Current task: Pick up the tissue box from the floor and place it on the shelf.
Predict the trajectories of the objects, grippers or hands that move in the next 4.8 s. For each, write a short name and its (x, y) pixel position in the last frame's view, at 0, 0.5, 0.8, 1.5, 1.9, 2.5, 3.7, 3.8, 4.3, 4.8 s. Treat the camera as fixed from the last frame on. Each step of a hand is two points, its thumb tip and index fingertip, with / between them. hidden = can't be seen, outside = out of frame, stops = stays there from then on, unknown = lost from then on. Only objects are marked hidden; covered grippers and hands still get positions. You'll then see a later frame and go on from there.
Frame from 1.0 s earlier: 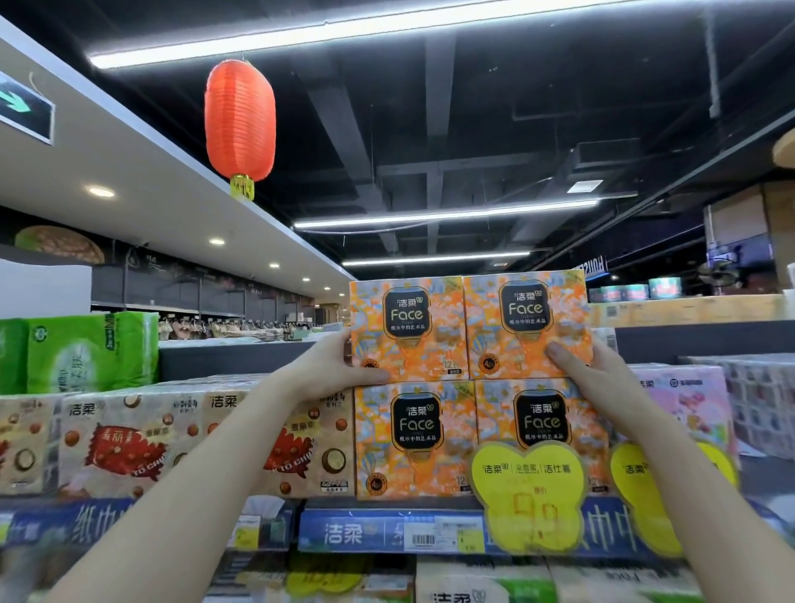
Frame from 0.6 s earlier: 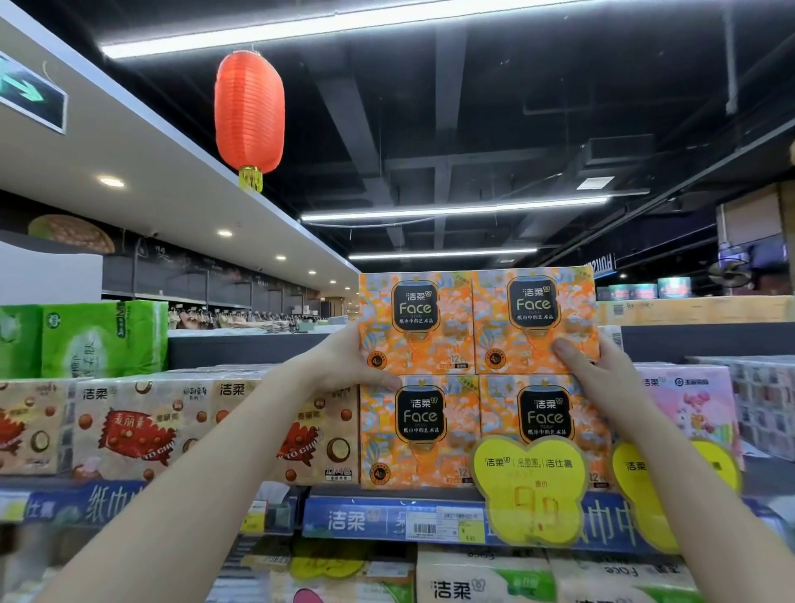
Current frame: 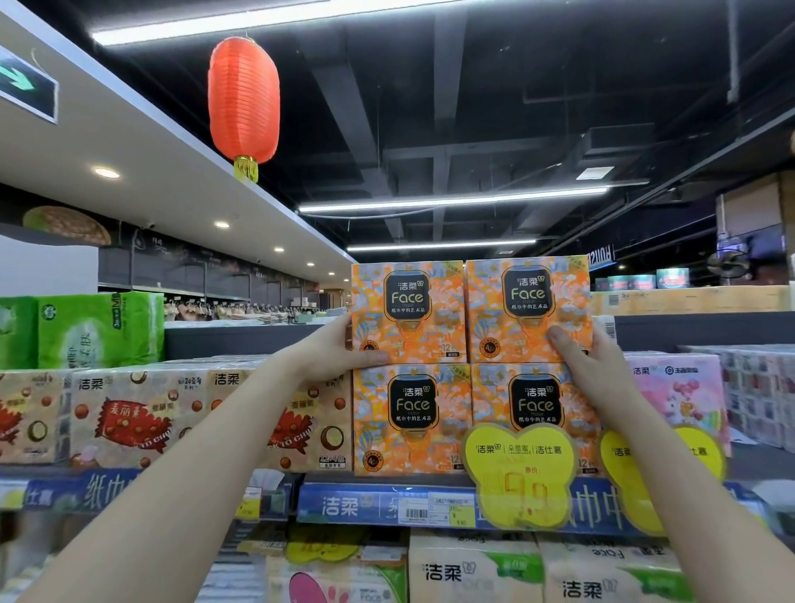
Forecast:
left hand: (389, 358)/(381, 325) (384, 308)/(372, 312) (381, 319)/(364, 302) (385, 343)/(381, 307) (382, 343)/(378, 306) (384, 338)/(377, 306) (397, 381)/(369, 356) (396, 382)/(368, 357) (394, 383)/(368, 355) (393, 367)/(351, 303)
right hand: (549, 328)/(552, 320) (596, 287)/(558, 301) (580, 313)/(558, 317) (551, 333)/(545, 319) (555, 332)/(546, 319) (554, 330)/(549, 311) (555, 361)/(554, 334) (558, 362)/(557, 332) (569, 360)/(566, 331) (558, 357)/(576, 310)

